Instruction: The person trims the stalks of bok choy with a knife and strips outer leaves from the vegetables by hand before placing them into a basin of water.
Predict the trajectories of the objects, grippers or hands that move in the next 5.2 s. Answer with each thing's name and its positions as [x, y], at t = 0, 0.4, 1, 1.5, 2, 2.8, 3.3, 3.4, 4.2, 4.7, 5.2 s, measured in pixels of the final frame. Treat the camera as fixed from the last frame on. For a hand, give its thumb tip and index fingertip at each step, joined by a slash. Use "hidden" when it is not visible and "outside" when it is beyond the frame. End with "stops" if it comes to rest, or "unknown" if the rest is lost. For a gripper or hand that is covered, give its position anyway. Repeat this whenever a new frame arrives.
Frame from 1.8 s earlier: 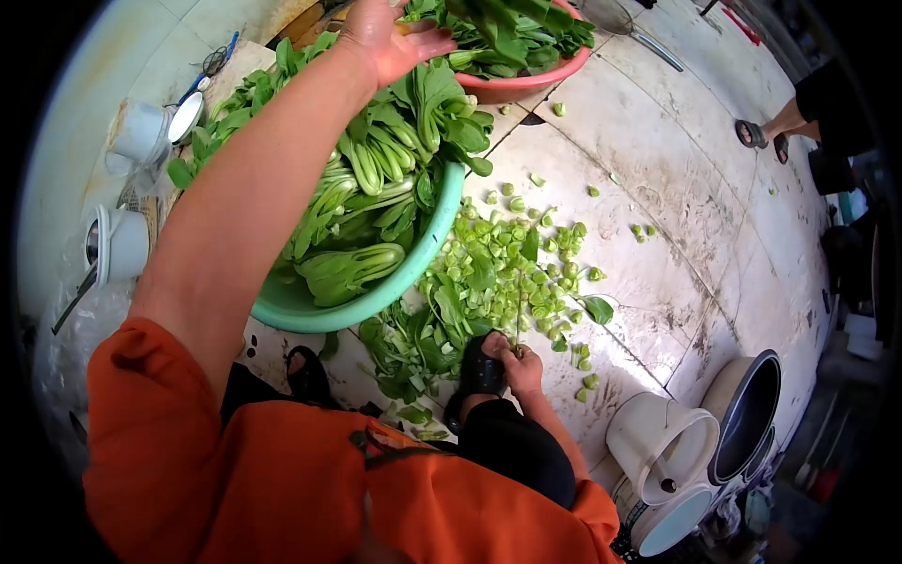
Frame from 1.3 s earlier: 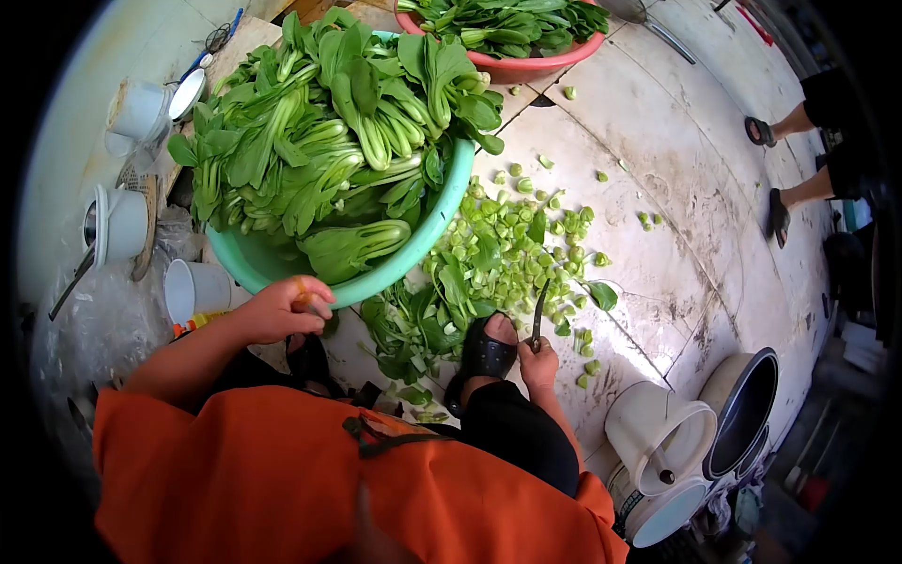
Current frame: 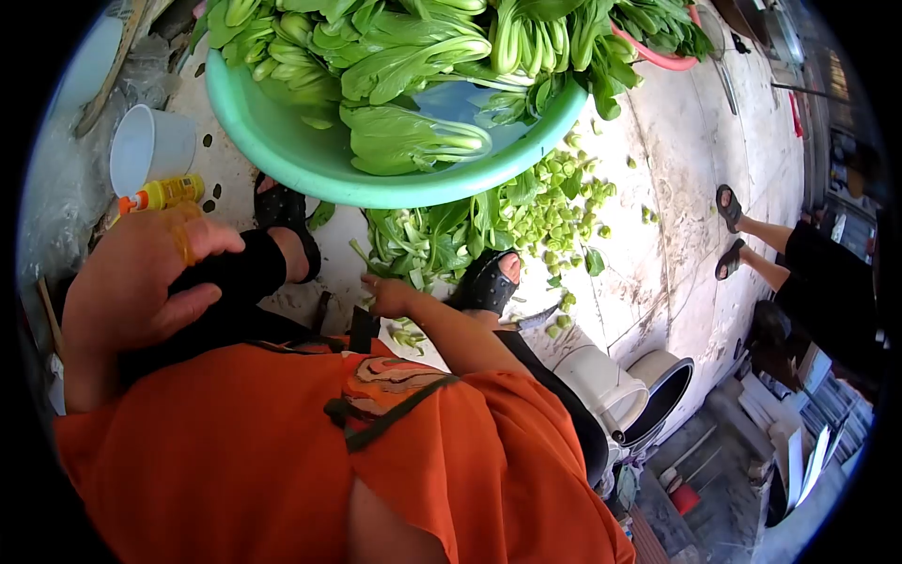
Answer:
bok choy head with pale stalks: [411, 141] [411, 141] [411, 141] [411, 141] [411, 141] [426, 128] [429, 101] [373, 133] outside [398, 18] [400, 70]
loose bok choy leaf scraps: [420, 247] [539, 187] [665, 169] stops
left hand: [203, 292]/[224, 246] [249, 235]/[282, 175] [260, 103]/[283, 70] [188, 164]/[211, 119] [167, 172]/[189, 131] [226, 155]/[246, 116] [386, 41]/outside [421, 75]/outside outside [449, 30]/outside [475, 73]/[479, 40]
right hand: [374, 308]/[363, 274] [491, 220]/[502, 191] [615, 251]/[616, 237] [629, 242]/[635, 223] [484, 174]/[482, 141] [443, 123]/[462, 104] [497, 109]/[515, 71] [485, 110]/[502, 56] [456, 68]/[457, 45] outside [499, 33]/[500, 1]

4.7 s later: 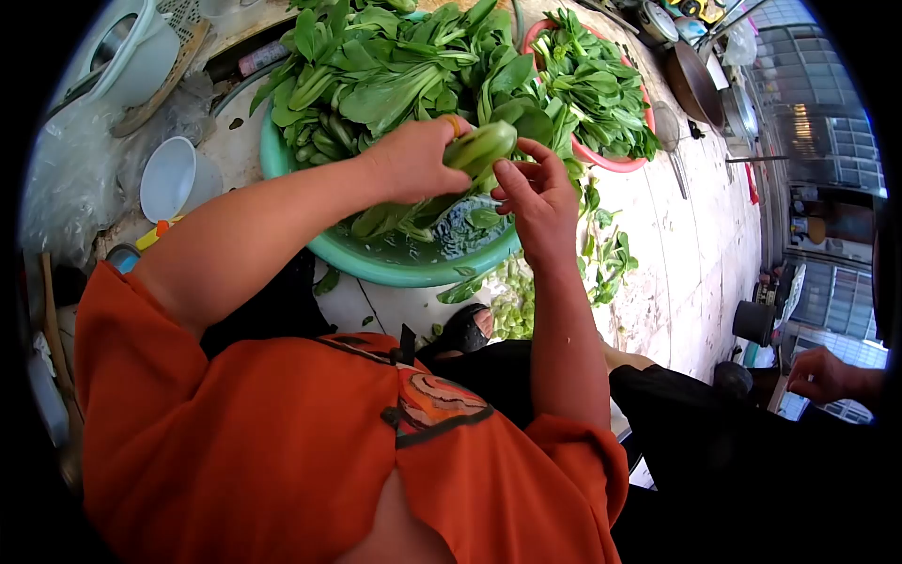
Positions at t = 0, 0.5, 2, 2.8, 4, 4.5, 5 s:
bok choy head with pale stalks: [443, 178] [441, 211] [452, 211] [453, 220] [406, 121] [390, 140] [434, 201]
left hand: [464, 182]/[461, 139] [477, 213]/[478, 183] [468, 221]/[492, 187] [485, 247]/[478, 225] [453, 123]/[439, 122] [421, 153]/[417, 128] [451, 236]/[462, 206]
right hand: [498, 167]/[516, 150] [492, 189]/[494, 160] [512, 184]/[536, 164] [499, 194]/[514, 181] [423, 251]/[431, 229] [437, 234]/[451, 221] [498, 208]/[503, 187]

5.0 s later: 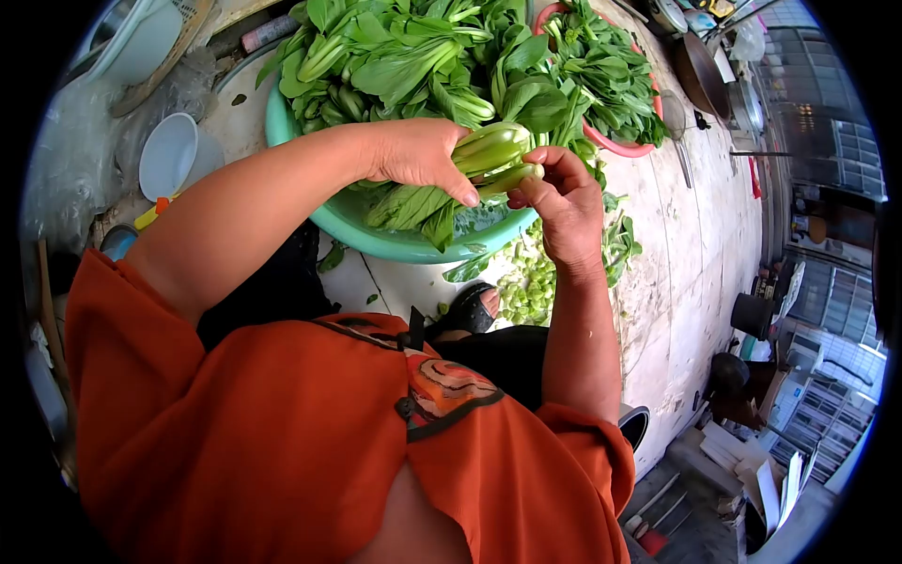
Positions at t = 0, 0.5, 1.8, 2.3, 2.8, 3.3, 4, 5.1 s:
bok choy head with pale stalks: [454, 172] [464, 197] [464, 166] [432, 142] [442, 138] [465, 186] [459, 222] [447, 168]
left hand: [472, 208]/[482, 179] [490, 220]/[493, 207] [502, 179]/[500, 173] [478, 167]/[452, 107] [476, 153]/[460, 113] [508, 170]/[511, 174] [500, 239]/[491, 231] [444, 192]/[446, 163]
right hand: [522, 181]/[526, 160] [529, 170]/[528, 167] [536, 188]/[536, 187] [532, 200]/[526, 196] [525, 202]/[522, 197] [523, 166]/[524, 165] [507, 158]/[506, 161] [532, 194]/[529, 180]

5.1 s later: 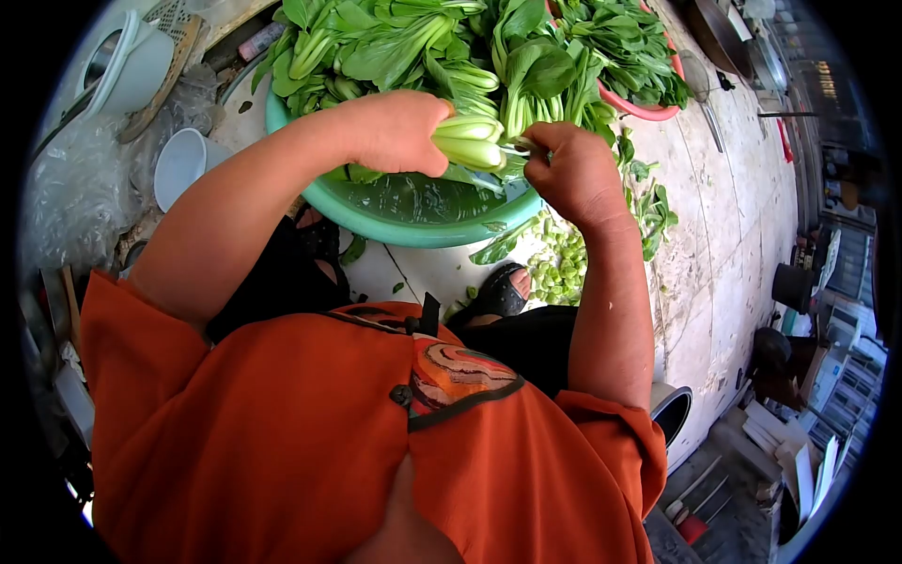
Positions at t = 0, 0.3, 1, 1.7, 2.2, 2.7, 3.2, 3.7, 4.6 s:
bok choy head with pale stalks: [440, 142] [436, 118] [467, 161] [449, 108] [457, 114] [456, 116] [456, 120] [396, 110] [397, 135]
left hand: [438, 167]/[441, 137] [446, 142]/[445, 117] [500, 194]/[498, 185] [484, 85]/[490, 96] [474, 109]/[467, 121] [473, 120]/[465, 129] [460, 107]/[475, 119] [409, 68]/[439, 71] [439, 121]/[455, 129]
right hand: [539, 160]/[534, 145] [538, 153]/[535, 125] [483, 128]/[504, 110] [488, 124]/[483, 107] [497, 127]/[490, 117] [499, 142]/[503, 127] [526, 120]/[513, 127] [510, 130]/[495, 165] [430, 200]/[426, 209]

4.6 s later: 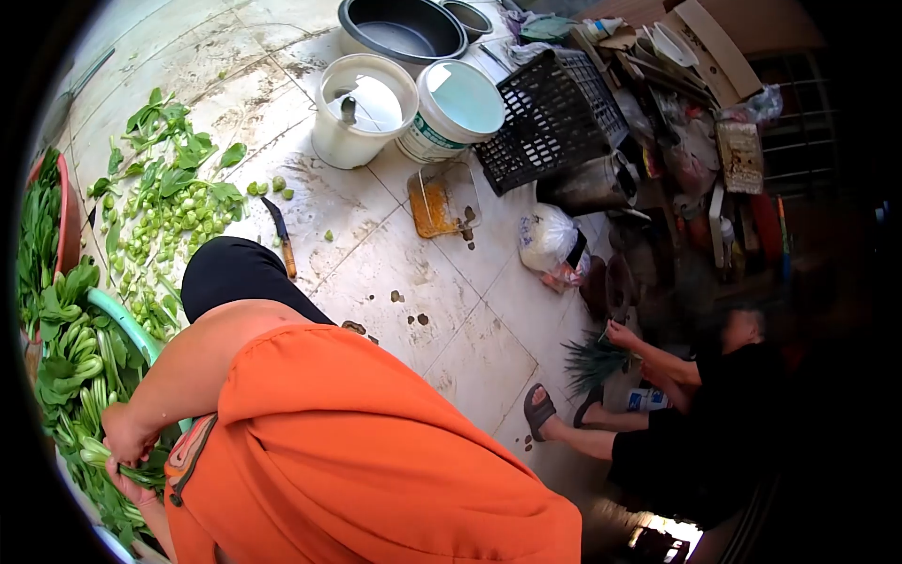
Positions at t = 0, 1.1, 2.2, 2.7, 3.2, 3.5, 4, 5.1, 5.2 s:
bok choy head with pale stalks: [130, 470] [116, 479] hidden hidden hidden hidden [103, 500] stops
thin yellow rubber band: hidden hidden hidden hidden hidden [94, 476] [96, 478] [76, 445] [74, 457]
left hand: [110, 452]/[110, 429] [111, 480]/[104, 458] unknown
right hand: [131, 466]/[136, 466] [94, 435]/[101, 439] [96, 487]/[99, 485] [89, 477]/[90, 480] [98, 487]/[104, 491] [86, 470]/[92, 473] [95, 470]/[102, 490] [81, 448]/[83, 444] unknown

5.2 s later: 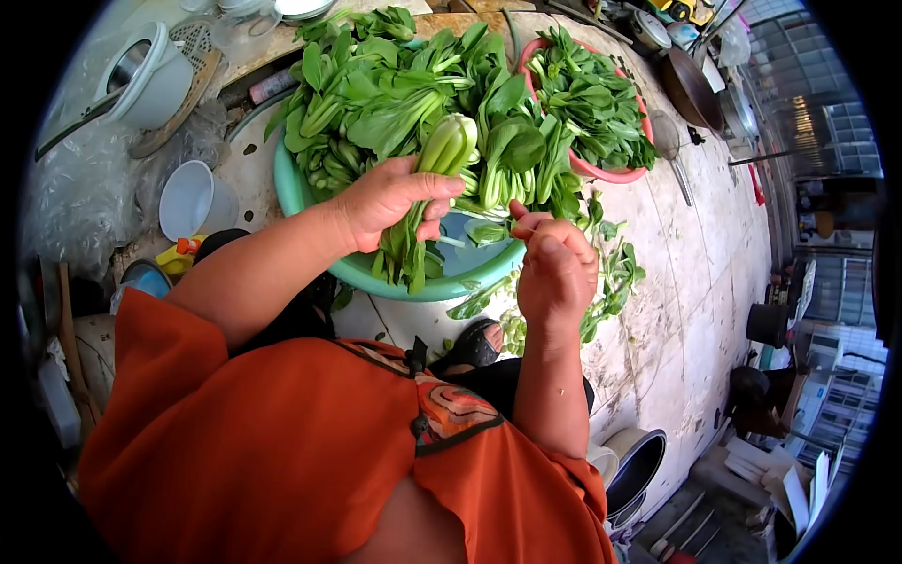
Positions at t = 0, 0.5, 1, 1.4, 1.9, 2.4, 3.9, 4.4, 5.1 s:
bok choy head with pale stalks: [426, 195] [440, 220] [414, 238] [367, 224] [422, 224] [442, 226] [582, 296] [511, 150] [493, 92]
thin yellow rubber band: [519, 231] [500, 218] hidden hidden hidden hidden hidden hidden hidden
left hand: [458, 182]/[456, 185] [464, 250]/[458, 208] [437, 262]/[433, 226] [421, 259]/[412, 244] [434, 245]/[434, 211] [428, 246]/[442, 215] [438, 228]/[446, 171] [417, 208]/[430, 156] [416, 221]/[434, 176]
right hand: [548, 238]/[530, 240] [539, 209]/[500, 190] [478, 217]/[469, 217] [446, 235]/[446, 229] [521, 229]/[529, 203] [543, 234]/[538, 202] [588, 289]/[604, 284] [482, 201]/[512, 185] [401, 243]/[411, 227]

